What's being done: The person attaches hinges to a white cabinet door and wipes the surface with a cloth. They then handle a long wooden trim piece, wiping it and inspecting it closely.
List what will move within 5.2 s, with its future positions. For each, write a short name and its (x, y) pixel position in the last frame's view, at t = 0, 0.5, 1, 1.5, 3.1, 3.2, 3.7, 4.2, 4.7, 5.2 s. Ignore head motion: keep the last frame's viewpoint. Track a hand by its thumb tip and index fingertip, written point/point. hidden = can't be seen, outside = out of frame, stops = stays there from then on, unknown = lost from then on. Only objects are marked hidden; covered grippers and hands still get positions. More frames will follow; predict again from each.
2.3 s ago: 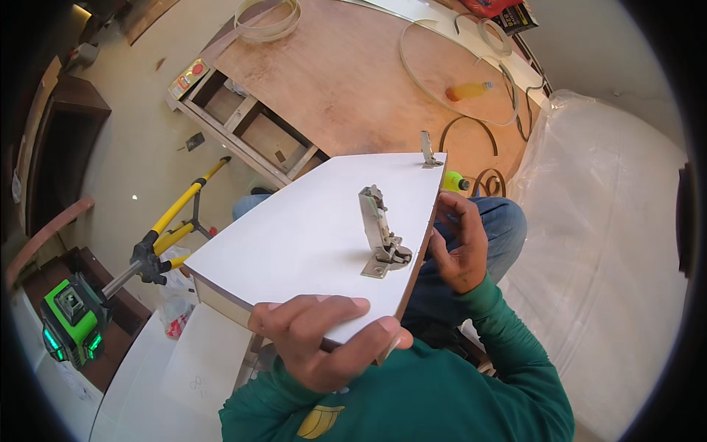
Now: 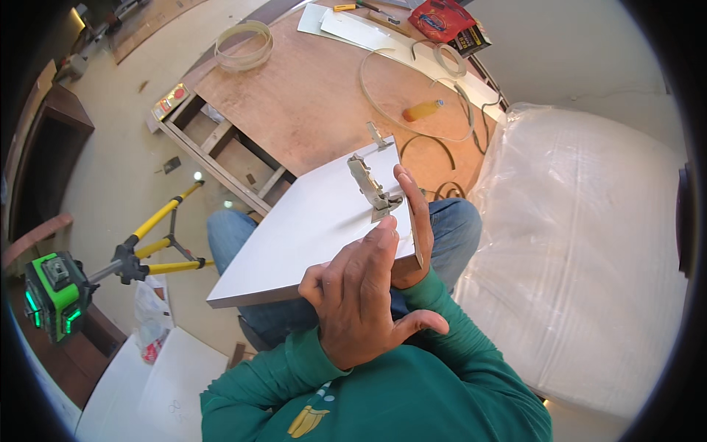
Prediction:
white cabinet door with hinges: (320, 227) (328, 224) (329, 227) (345, 233) (366, 225) (366, 226) (351, 231) (321, 231) (340, 216) (331, 192)
thin metal blade: hidden hidden (426, 238) (428, 250) (379, 257) (379, 258) (406, 273) (357, 265) (295, 252) (295, 138)
left hand: (448, 327)/(383, 235) (420, 275)/(412, 241) (419, 272)/(405, 232) (421, 281)/(413, 240) (394, 284)/(372, 245) (392, 285)/(370, 247) (399, 298)/(390, 262) (409, 286)/(401, 246) (337, 290)/(248, 237) (318, 233)/(270, 111)
right hand: (357, 236)/(408, 180) (403, 248)/(435, 211) (427, 273)/(458, 232) (439, 275)/(455, 253) (416, 291)/(454, 239) (416, 285)/(451, 232) (422, 292)/(433, 283) (420, 293)/(447, 261) (385, 244)/(392, 203) (354, 203)/(364, 182)

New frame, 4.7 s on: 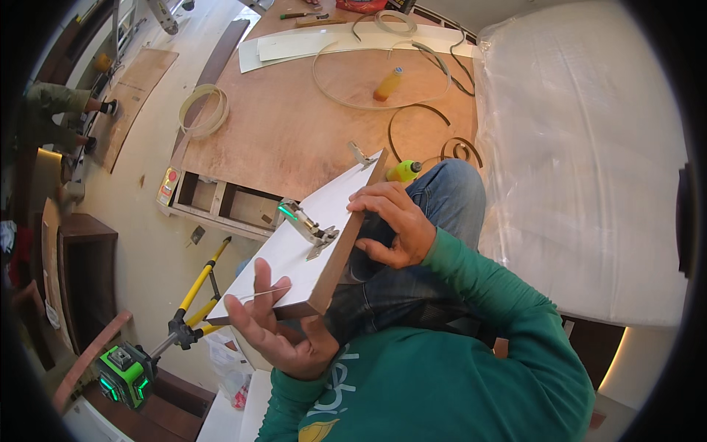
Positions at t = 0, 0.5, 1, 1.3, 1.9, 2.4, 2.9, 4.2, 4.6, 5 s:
white cabinet door with hinges: (300, 243) (296, 221) (241, 217) (247, 203) (302, 249) (298, 243) (251, 219) (238, 240) (212, 259) (199, 263)
white cloth: hidden hidden hidden hidden hidden (476, 210) (476, 210) (512, 167) (324, 257) (281, 322)
thin metal blade: (261, 293) (199, 223) hidden hidden hidden hidden hidden hidden hidden hidden
left hand: (311, 311)/(222, 295) (257, 278)/(174, 216) (214, 309)/(217, 299) (179, 322)/(201, 320) (191, 312)/(219, 296) (225, 366)/(224, 338) (186, 292)/(188, 265) (208, 314)/(198, 283) (213, 328)/(200, 294) (218, 335)/(216, 318)
right hand: (371, 243)/(356, 205) (324, 219)/(320, 198) (285, 205)/(294, 182) (285, 198)/(296, 184) (293, 290)/(284, 281) (294, 304)/(289, 301) (339, 236)/(322, 199) (528, 172)/(531, 153) (371, 271)/(328, 260) (330, 348)/(294, 359)

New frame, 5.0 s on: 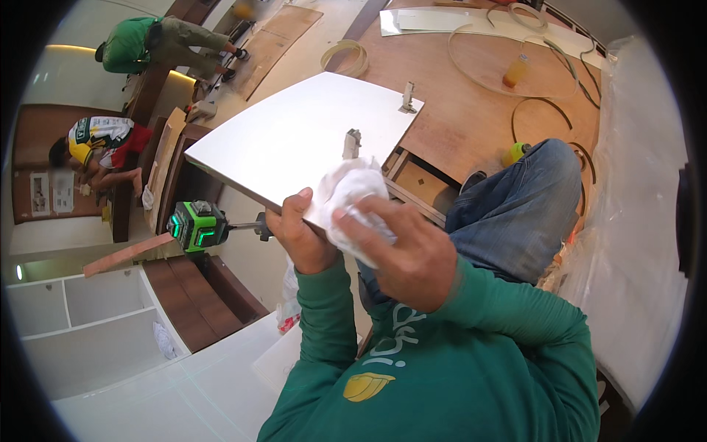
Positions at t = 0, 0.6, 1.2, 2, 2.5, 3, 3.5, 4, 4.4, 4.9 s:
white cabinet door with hinges: (307, 138) (320, 168) (328, 187) (332, 196) (334, 199) (335, 199) (331, 207) (331, 205) (333, 202) (339, 197)
white cloth: (351, 201) (364, 222) (381, 233) (380, 255) (391, 233) (402, 241) (397, 245) (411, 207) (395, 252) (399, 250)
left hand: (295, 197)/(302, 188) (313, 226)/(305, 201) (330, 240)/(321, 216) (350, 243)/(337, 225) (354, 250)/(339, 231) (351, 250)/(339, 230) (351, 248)/(340, 231) (353, 249)/(341, 231) (353, 249)/(339, 229) (354, 246)/(342, 224)
right hand: (382, 245)/(342, 215) (389, 250)/(354, 239) (396, 256)/(388, 236) (392, 273)/(369, 263) (405, 250)/(384, 236) (415, 256)/(391, 247) (409, 263)/(382, 250) (430, 218)/(405, 211) (409, 265)/(379, 257) (409, 263)/(380, 254)

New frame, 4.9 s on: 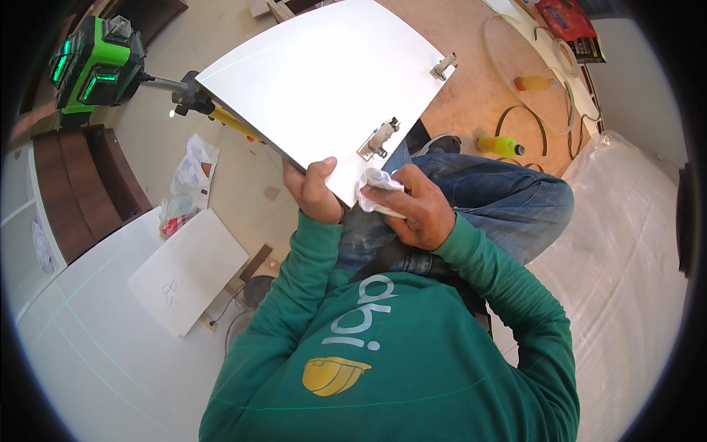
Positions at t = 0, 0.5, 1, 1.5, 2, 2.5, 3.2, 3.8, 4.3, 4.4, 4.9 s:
white cabinet door with hinges: (329, 88) (335, 87) (337, 83) (339, 85) (346, 83) (346, 77) (342, 72) (332, 68) stops
white cloth: (379, 189) (383, 180) (375, 195) (404, 170) (385, 160) (412, 118) (417, 106) (424, 86) (428, 81) (432, 83) (425, 94)
left hand: (325, 164)/(312, 126) (327, 158)/(313, 124) (324, 162)/(306, 125) (323, 163)/(310, 126) (320, 163)/(308, 126) (322, 166)/(304, 120) (314, 171)/(302, 131) (311, 175)/(301, 141) (311, 177)/(305, 147) (312, 176)/(304, 145) (310, 179)/(307, 152)
right hand: (389, 212)/(366, 190) (391, 203)/(371, 181) (387, 217)/(363, 201) (406, 197)/(396, 176) (390, 181)/(381, 170) (411, 129)/(406, 115) (415, 108)/(414, 100) (419, 86)/(423, 84) (428, 63)/(430, 68) (431, 60)/(434, 64) (428, 69)/(431, 73)

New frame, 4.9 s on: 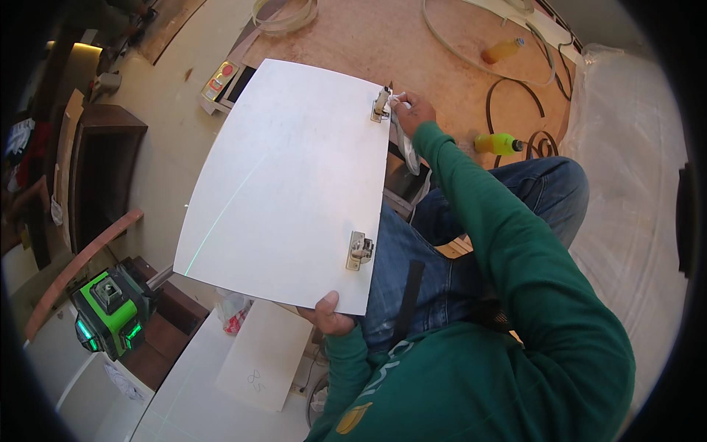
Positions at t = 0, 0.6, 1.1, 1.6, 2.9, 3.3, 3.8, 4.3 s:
white cloth: (402, 130) (402, 136) (406, 125) (410, 141) (420, 138) (418, 114) (410, 116) (407, 116)
right hand: (393, 103)/(397, 104) (391, 108)/(394, 109) (393, 92)/(397, 96) (403, 96)/(393, 104) (416, 103)/(404, 108) (416, 94)/(416, 92) (405, 87)/(393, 93) (401, 85)/(390, 88)

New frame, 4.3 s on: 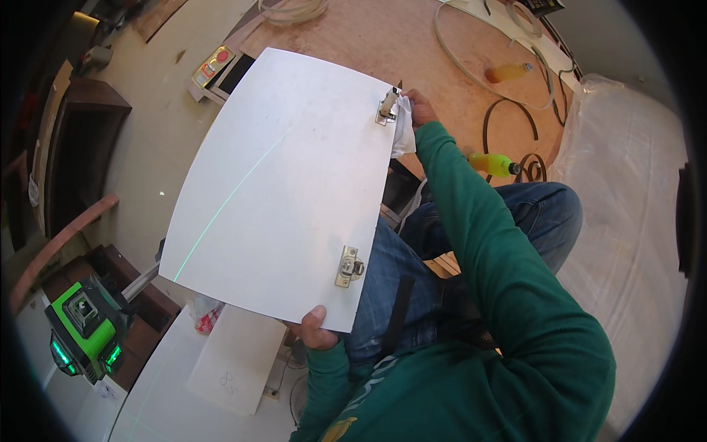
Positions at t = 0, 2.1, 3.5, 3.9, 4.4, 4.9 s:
white cabinet door with hinges: (285, 186) (273, 199) (314, 194) (315, 159) hidden hidden
white cloth: (403, 125) (401, 131) (442, 107) (455, 106) stops
left hand: (315, 311)/(294, 272) (326, 311)/(309, 278) (313, 289)/(292, 244) (285, 288)/(276, 229) outside/(116, 286) (270, 252)/(269, 241)
right hand: (401, 93)/(388, 95) (395, 120)/(386, 106) (451, 142)/(466, 122) (394, 115)/(378, 103) unknown

